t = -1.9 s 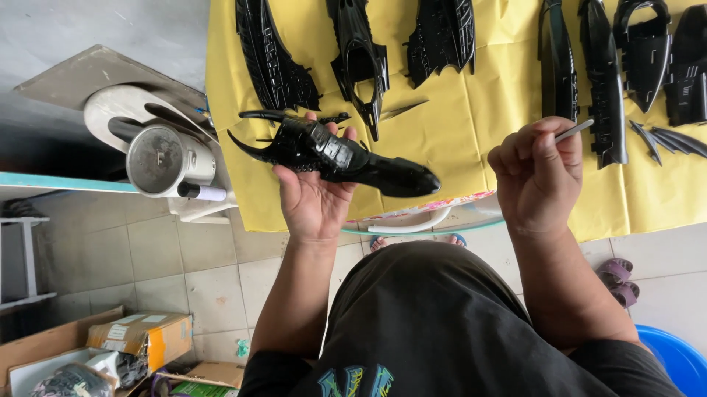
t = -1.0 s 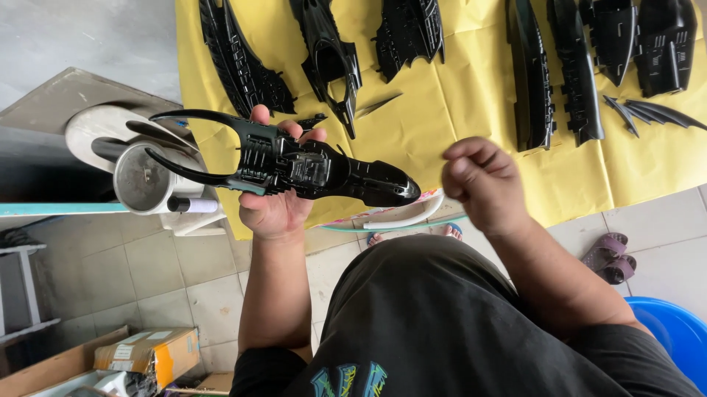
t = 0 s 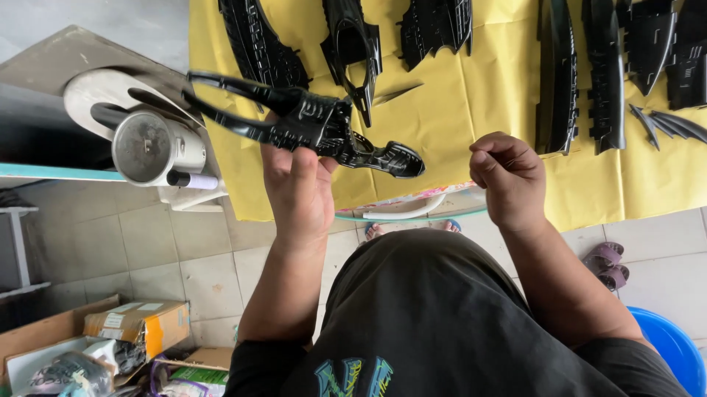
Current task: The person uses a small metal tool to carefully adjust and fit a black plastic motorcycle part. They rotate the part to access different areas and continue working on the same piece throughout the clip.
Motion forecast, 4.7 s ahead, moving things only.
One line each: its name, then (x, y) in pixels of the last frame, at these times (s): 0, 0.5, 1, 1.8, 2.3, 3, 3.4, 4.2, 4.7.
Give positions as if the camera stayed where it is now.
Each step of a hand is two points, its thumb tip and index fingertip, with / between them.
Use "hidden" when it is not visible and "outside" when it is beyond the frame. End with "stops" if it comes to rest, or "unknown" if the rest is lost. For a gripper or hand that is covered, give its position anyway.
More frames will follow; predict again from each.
black forked plastic model body: (315, 127) (414, 82) (445, 75) (402, 94) (407, 99) (411, 98) stops
silver metal tweezers: hidden (517, 180) (505, 186) (477, 176) (475, 172) (477, 166) (477, 170) (478, 169) (496, 166)
left hand: (304, 150)/(281, 105) (423, 71)/(409, 51) (467, 55)/(433, 67) outside/(380, 51) outside/(397, 45) outside/(397, 35) outside/(401, 39) outside/(406, 38) (465, 3)/(405, 29)
right hand: (476, 153)/(479, 151) (562, 140)/(503, 163) (491, 197)/(492, 184) (457, 182)/(467, 172) (454, 177)/(462, 170) (464, 172)/(468, 166) (460, 176)/(466, 167) (460, 173)/(466, 169) (487, 168)/(487, 165)

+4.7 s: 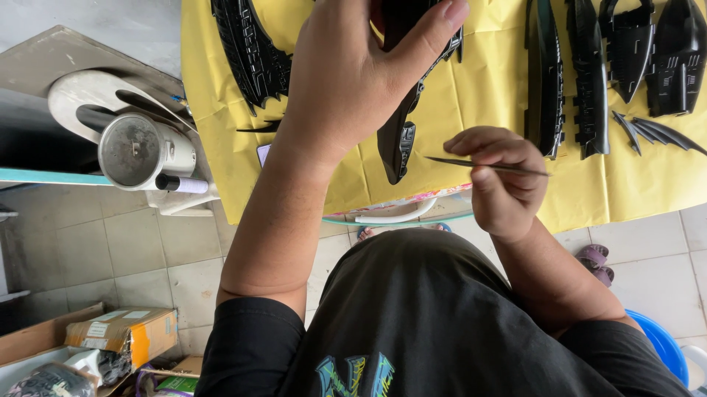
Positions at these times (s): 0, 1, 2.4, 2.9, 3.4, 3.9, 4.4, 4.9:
black forked plastic model body: (410, 97) (439, 43) (290, 148) (300, 118) (516, 79) (511, 95) (484, 90) (496, 93)
silver metal tweezers: (486, 167) (446, 215) (380, 136) (380, 136) hidden hidden hidden hidden
black tweezers: hidden hidden (391, 99) (453, 117) (589, 191) (541, 192) (523, 184) (527, 183)
left hand: (457, 5)/(399, 30) (479, 57)/(428, 34) (280, 150)/(278, 135) (296, 123)/(298, 104) (569, 14)/(471, 53) (579, 11)/(491, 56) (543, 7)/(459, 42) (558, 13)/(474, 55)
right hand: (478, 169)/(478, 166) (423, 181)/(425, 181) (403, 111)/(395, 99) (456, 113)/(448, 110) (584, 203)/(578, 185) (522, 206)/(526, 190) (502, 198)/(507, 182) (508, 192)/(514, 184)

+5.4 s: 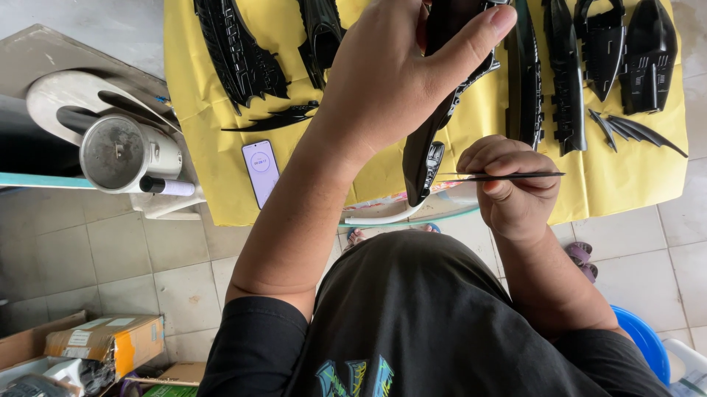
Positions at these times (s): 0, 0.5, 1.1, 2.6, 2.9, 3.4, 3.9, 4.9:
black forked plastic model body: (455, 88) (455, 87) (458, 87) (309, 111) (299, 142) (302, 150) stops
black tweezers: (503, 175) (496, 178) (498, 174) (508, 149) (510, 133) (504, 141) (500, 147) (496, 148)
left hand: (504, 14)/(437, 54) (503, 12)/(434, 47) (506, 15)/(434, 54) (289, 143)/(290, 139) (285, 181)/(274, 147) (293, 194)/(269, 136) (293, 199)/(247, 132) (285, 200)/(243, 128)
right hand: (486, 187)/(491, 176) (478, 187)/(484, 176) (481, 182)/(486, 175) (510, 158)/(510, 140) (509, 144)/(510, 124) (498, 150)/(502, 130) (488, 154)/(493, 134) (486, 156)/(490, 133)

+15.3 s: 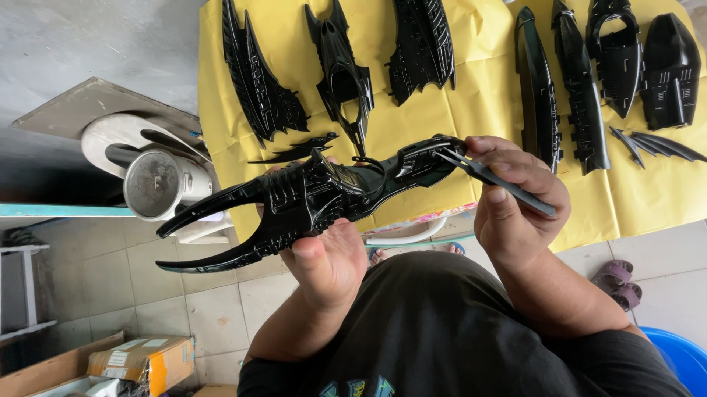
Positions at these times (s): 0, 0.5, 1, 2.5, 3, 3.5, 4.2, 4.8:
black forked plastic model body: (316, 195) (315, 198) (318, 197) (319, 184) (327, 167) (325, 171) (335, 160) (334, 157)
black tweezers: (497, 182) (501, 183) (500, 180) (542, 162) (543, 110) (499, 128) (473, 133) (462, 137)
left hand: (310, 236)/(277, 176) (307, 242)/(270, 177) (311, 239)/(274, 179) (304, 224)/(274, 180) (288, 190)/(311, 141) (310, 199)/(278, 151) (341, 182)/(307, 142) (330, 174)/(309, 136)
right hand: (493, 192)/(495, 170) (495, 192)/(499, 171) (493, 190)/(498, 170) (538, 177)/(545, 144) (504, 146)/(533, 105) (466, 168)/(486, 129) (442, 178)/(448, 145) (436, 172)/(440, 148)

